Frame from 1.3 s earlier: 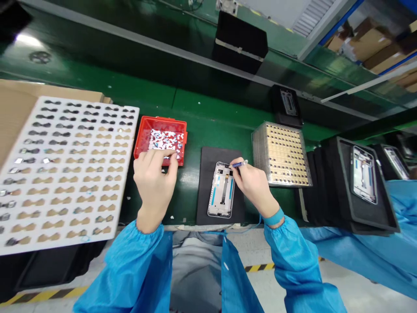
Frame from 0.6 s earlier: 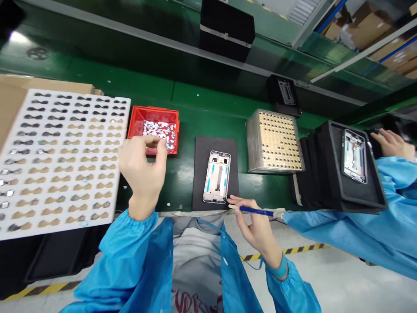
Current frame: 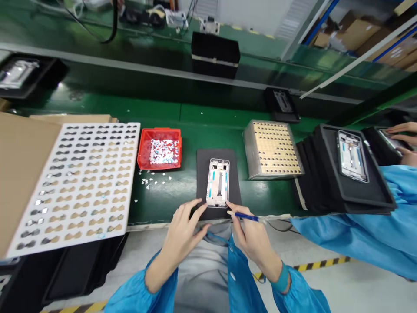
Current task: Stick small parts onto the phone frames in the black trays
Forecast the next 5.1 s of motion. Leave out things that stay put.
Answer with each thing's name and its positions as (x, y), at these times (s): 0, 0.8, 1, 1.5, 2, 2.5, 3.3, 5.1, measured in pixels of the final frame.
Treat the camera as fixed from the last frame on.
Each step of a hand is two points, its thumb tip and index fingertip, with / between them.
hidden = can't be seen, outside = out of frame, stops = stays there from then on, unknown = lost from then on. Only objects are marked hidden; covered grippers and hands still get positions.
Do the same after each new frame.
blue pen tool with white tip: (245, 216) (231, 143) (229, 125) (280, 130) (289, 142) (235, 193) (238, 197) hidden
flat black tray with phone frame: (218, 183) (221, 128) (223, 115) (259, 101) stops
black tray with phone frame: (21, 76) (21, 76) (21, 76) (21, 76) (21, 76) (21, 76) (21, 76) (72, 68)
left hand: (204, 216)/(207, 204) (198, 200)/(203, 189) (198, 200)/(205, 190) (199, 201)/(205, 192) (199, 201)/(205, 196) (207, 201)/(205, 205) (203, 200)/(207, 204) (61, 77)/(42, 71)
right hand: (233, 218)/(225, 212) (221, 150)/(218, 151) (220, 130)/(217, 128) (255, 131)/(252, 131) (263, 141)/(260, 143) (225, 200)/(219, 195) (223, 201)/(218, 194) unknown

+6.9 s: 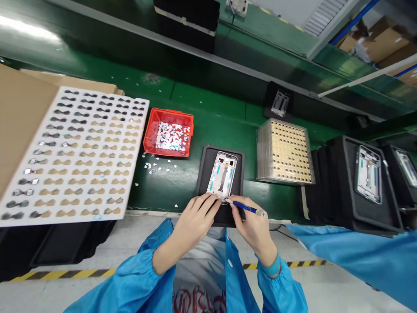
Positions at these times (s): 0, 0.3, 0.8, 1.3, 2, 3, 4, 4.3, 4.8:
blue pen tool with white tip: (246, 207) (237, 209) (247, 197) (232, 204) outside (253, 149) (249, 148) (245, 150) (252, 160)
left hand: (209, 210)/(220, 200) (210, 210)/(223, 200) (214, 208)/(223, 199) (216, 214)/(223, 204) (36, 222)/(22, 201) (225, 174)/(230, 161) (225, 174)/(229, 161) (225, 175)/(229, 162) (224, 173)/(230, 157)
right hand: (234, 202)/(227, 200) (233, 202)/(224, 200) (234, 198)/(229, 197) (204, 203)/(198, 199) (10, 177)/outside (236, 151)/(236, 154) (234, 151)/(233, 153) (233, 151)/(231, 153) (238, 163)/(234, 162)

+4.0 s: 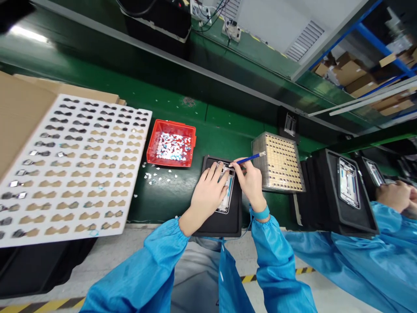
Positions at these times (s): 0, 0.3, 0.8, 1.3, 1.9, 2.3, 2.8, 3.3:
blue pen tool with white tip: (247, 159) (244, 161) (251, 170) (226, 228) (237, 141) (307, 148) (299, 179) (268, 237)
black tray with phone frame: (220, 197) (220, 197) (220, 197) (238, 206) (291, 100) stops
left hand: (224, 183)/(228, 171) (225, 184)/(228, 171) (223, 183)/(229, 167) (224, 180)/(231, 168) (206, 197)/(212, 189) (207, 199)/(213, 193) (220, 197)/(221, 194) (232, 199)/(224, 202)
right hand: (233, 162)/(232, 163) (233, 162)/(230, 164) (238, 173)/(234, 172) (216, 241)/(211, 241) (224, 145)/(226, 149) (281, 146)/(278, 145) (281, 173)/(272, 168) (239, 213)/(239, 217)

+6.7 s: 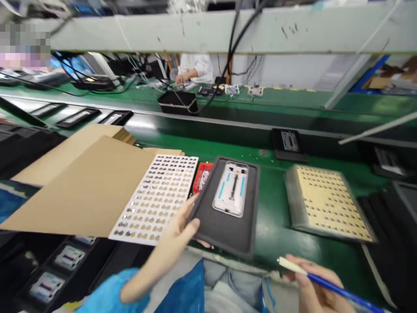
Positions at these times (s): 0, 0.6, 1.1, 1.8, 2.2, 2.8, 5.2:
blue pen tool with white tip: (332, 288) (285, 248) (272, 244) (296, 246) (208, 243) (122, 217) (314, 260)
black tray with phone frame: (226, 203) (249, 230) stops
left hand: (199, 217)/(199, 194) (232, 256)/(238, 237) (247, 257)/(257, 243) (251, 259)/(258, 242) (228, 255)/(233, 242) (118, 249)/(124, 234) unknown
right hand: (294, 266)/(294, 268) (267, 243)/(261, 242) (263, 243)/(257, 241) (265, 238)/(263, 234) (180, 236)/(172, 232) (117, 226)/(114, 230) (303, 250)/(294, 244)

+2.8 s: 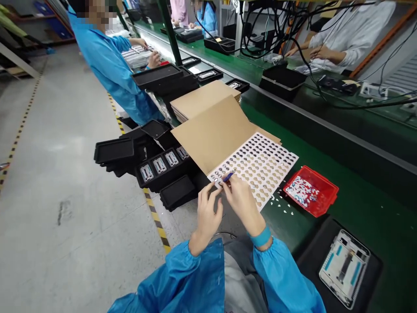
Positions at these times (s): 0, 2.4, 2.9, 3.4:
blue pen tool with white tip: (228, 177) outside outside (382, 255)
right hand: (224, 181)/(220, 182) outside outside/(404, 304) (368, 255)/(364, 242)

